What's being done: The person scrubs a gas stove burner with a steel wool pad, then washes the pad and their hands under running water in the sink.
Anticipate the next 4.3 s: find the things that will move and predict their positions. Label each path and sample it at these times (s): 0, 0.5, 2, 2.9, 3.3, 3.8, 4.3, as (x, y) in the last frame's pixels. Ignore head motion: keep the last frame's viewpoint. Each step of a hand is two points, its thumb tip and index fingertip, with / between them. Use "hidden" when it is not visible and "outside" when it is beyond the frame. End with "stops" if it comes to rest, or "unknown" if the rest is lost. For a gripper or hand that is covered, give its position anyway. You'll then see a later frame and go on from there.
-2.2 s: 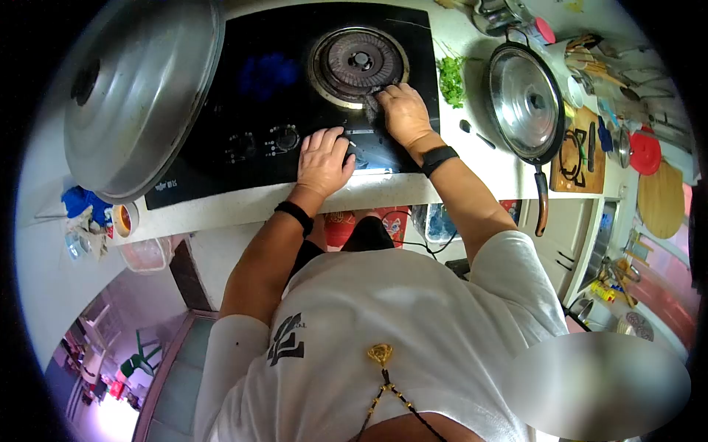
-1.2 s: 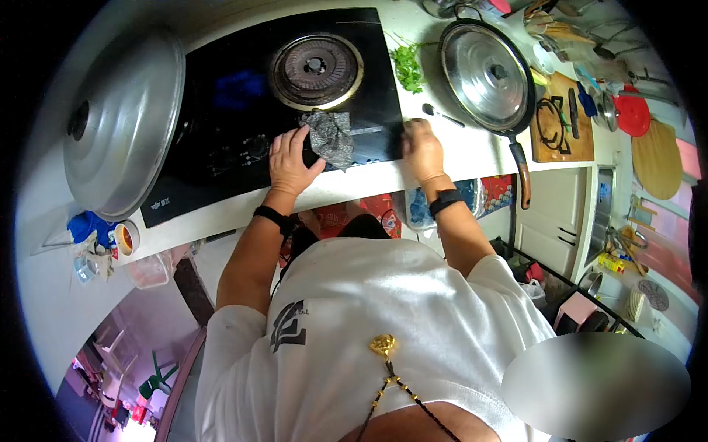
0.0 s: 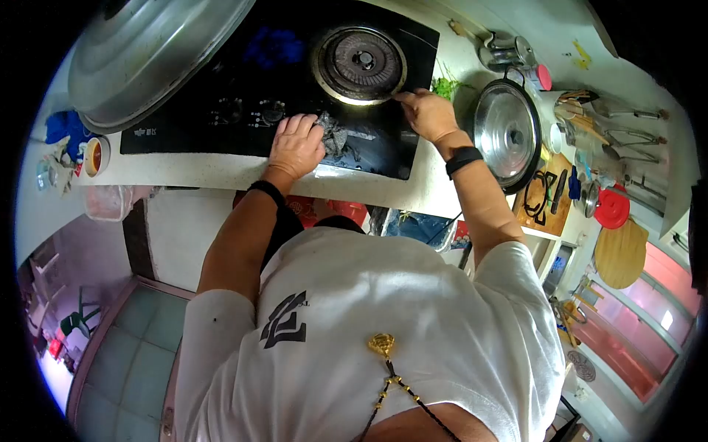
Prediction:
small metal spoon: (395, 98) (383, 103) (382, 103) (364, 98) (347, 93) (350, 94) (343, 90)
right hand: (407, 105)/(396, 96) (393, 116)/(381, 102) (391, 118)/(383, 104) (372, 108)/(365, 101) (358, 104)/(350, 95) (355, 101)/(351, 95) (352, 96)/(346, 91)

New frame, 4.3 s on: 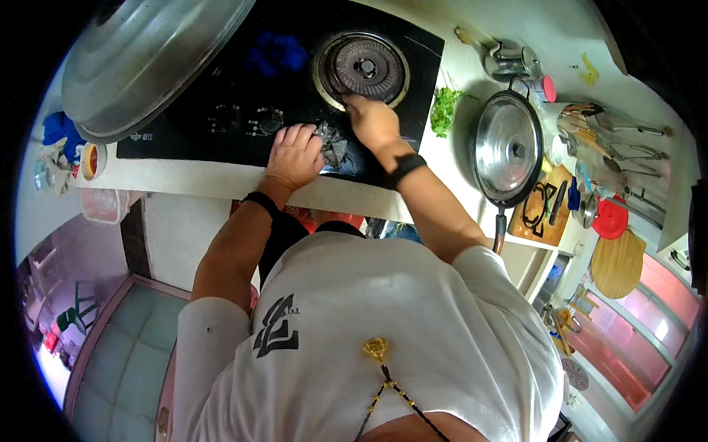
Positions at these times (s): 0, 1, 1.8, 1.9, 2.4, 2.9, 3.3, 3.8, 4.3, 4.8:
small metal spoon: (343, 99) (323, 82) (325, 68) (327, 86) (399, 100) (401, 99) (400, 109) (415, 120) (404, 142) (413, 130)
right hand: (352, 106)/(346, 101) (327, 98)/(328, 79) (326, 83)/(330, 66) (332, 106)/(331, 86) (399, 117)/(399, 103) (402, 116)/(401, 102) (403, 111)/(405, 108) (418, 129)/(417, 113) (412, 140)/(403, 138) (405, 134)/(396, 145)

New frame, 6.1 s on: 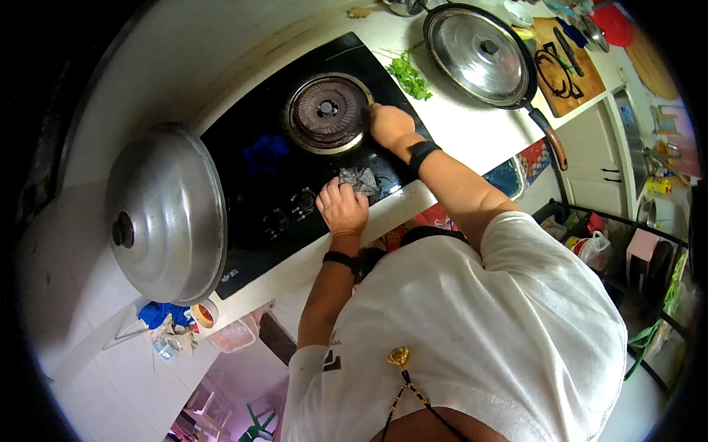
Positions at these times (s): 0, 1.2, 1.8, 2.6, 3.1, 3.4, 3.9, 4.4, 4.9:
small metal spoon: (370, 107) (365, 103) (364, 98) (358, 89) (361, 94) (358, 88) (345, 79) (354, 83) (327, 78)
left hand: (358, 193)/(348, 189) (358, 197)/(348, 191) (357, 191)/(348, 184) (358, 193)/(349, 187) (356, 191)/(347, 186) (354, 189)/(348, 185) (387, 153)/(383, 149) stops
right hand: (375, 119)/(371, 115) (371, 116)/(368, 110) (373, 108)/(366, 101) (366, 96)/(364, 96) (371, 95)/(364, 90) (373, 95)/(362, 90) (358, 83)/(350, 82) (369, 88)/(357, 85) (343, 77)/(328, 77)

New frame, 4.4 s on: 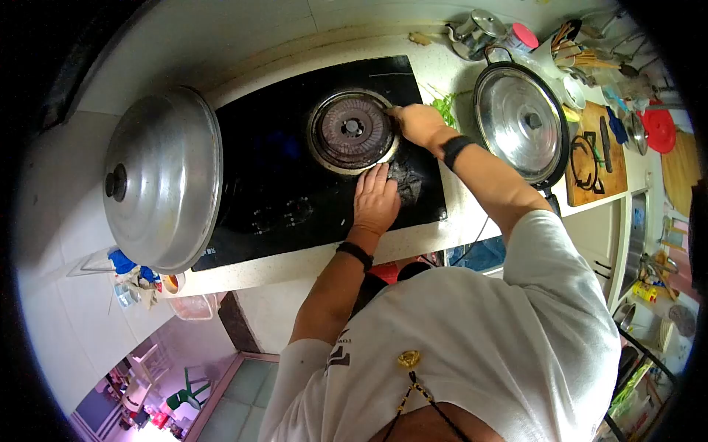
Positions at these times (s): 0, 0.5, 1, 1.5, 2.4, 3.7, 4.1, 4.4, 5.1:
small metal spoon: (389, 112) (365, 96) (366, 93) (395, 124) (387, 123) (381, 109) (386, 110) (398, 135) (396, 137)
right hand: (402, 121)/(391, 114) (381, 101)/(367, 95) (375, 92)/(363, 94) (407, 133)/(398, 127) (389, 131)/(391, 123) (388, 118)/(384, 109) (395, 120)/(387, 109) (409, 143)/(401, 140) (405, 126)/(395, 128)

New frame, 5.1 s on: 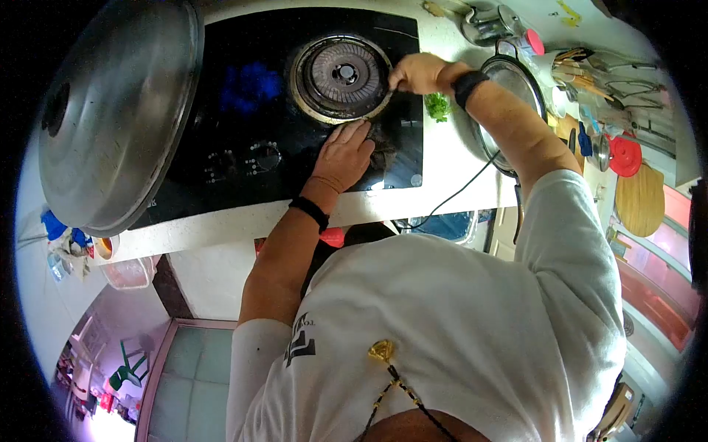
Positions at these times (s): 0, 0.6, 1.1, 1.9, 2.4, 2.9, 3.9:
small metal spoon: (389, 95) (379, 104) (385, 99) (377, 109) (393, 85) (380, 101) (369, 111)
right hand: (403, 86)/(390, 86) (388, 101)/(380, 98) (393, 98)/(384, 96) (393, 104)/(385, 103) (404, 83)/(395, 80) (401, 96)/(387, 97) (384, 103)/(375, 106)

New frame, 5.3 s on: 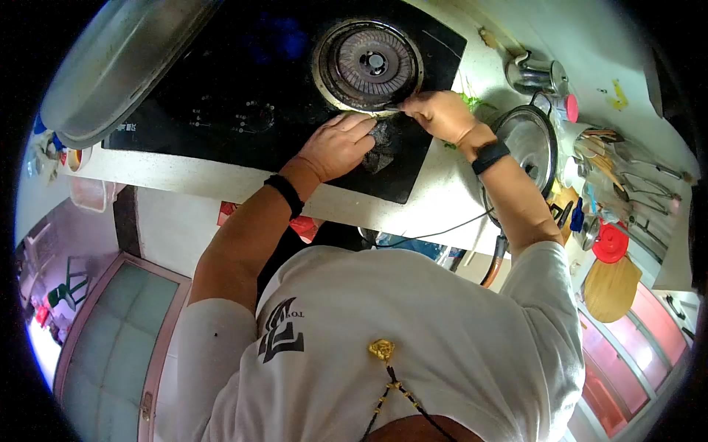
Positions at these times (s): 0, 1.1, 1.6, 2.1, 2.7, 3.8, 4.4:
small metal spoon: (394, 109) (384, 112) (379, 110) (419, 86) (418, 89) (387, 110) (366, 113)
left hand: (362, 146)/(364, 140) (361, 145)/(364, 139) (361, 146)/(364, 140) (360, 146)/(365, 140) (361, 149)/(365, 140) (359, 148)/(365, 139) (346, 144)/(352, 137)
right hand: (412, 111)/(400, 109) (410, 113)/(390, 109) (404, 114)/(387, 109) (440, 88)/(427, 84) (436, 89)/(429, 89) (407, 114)/(403, 112) (368, 115)/(364, 110)

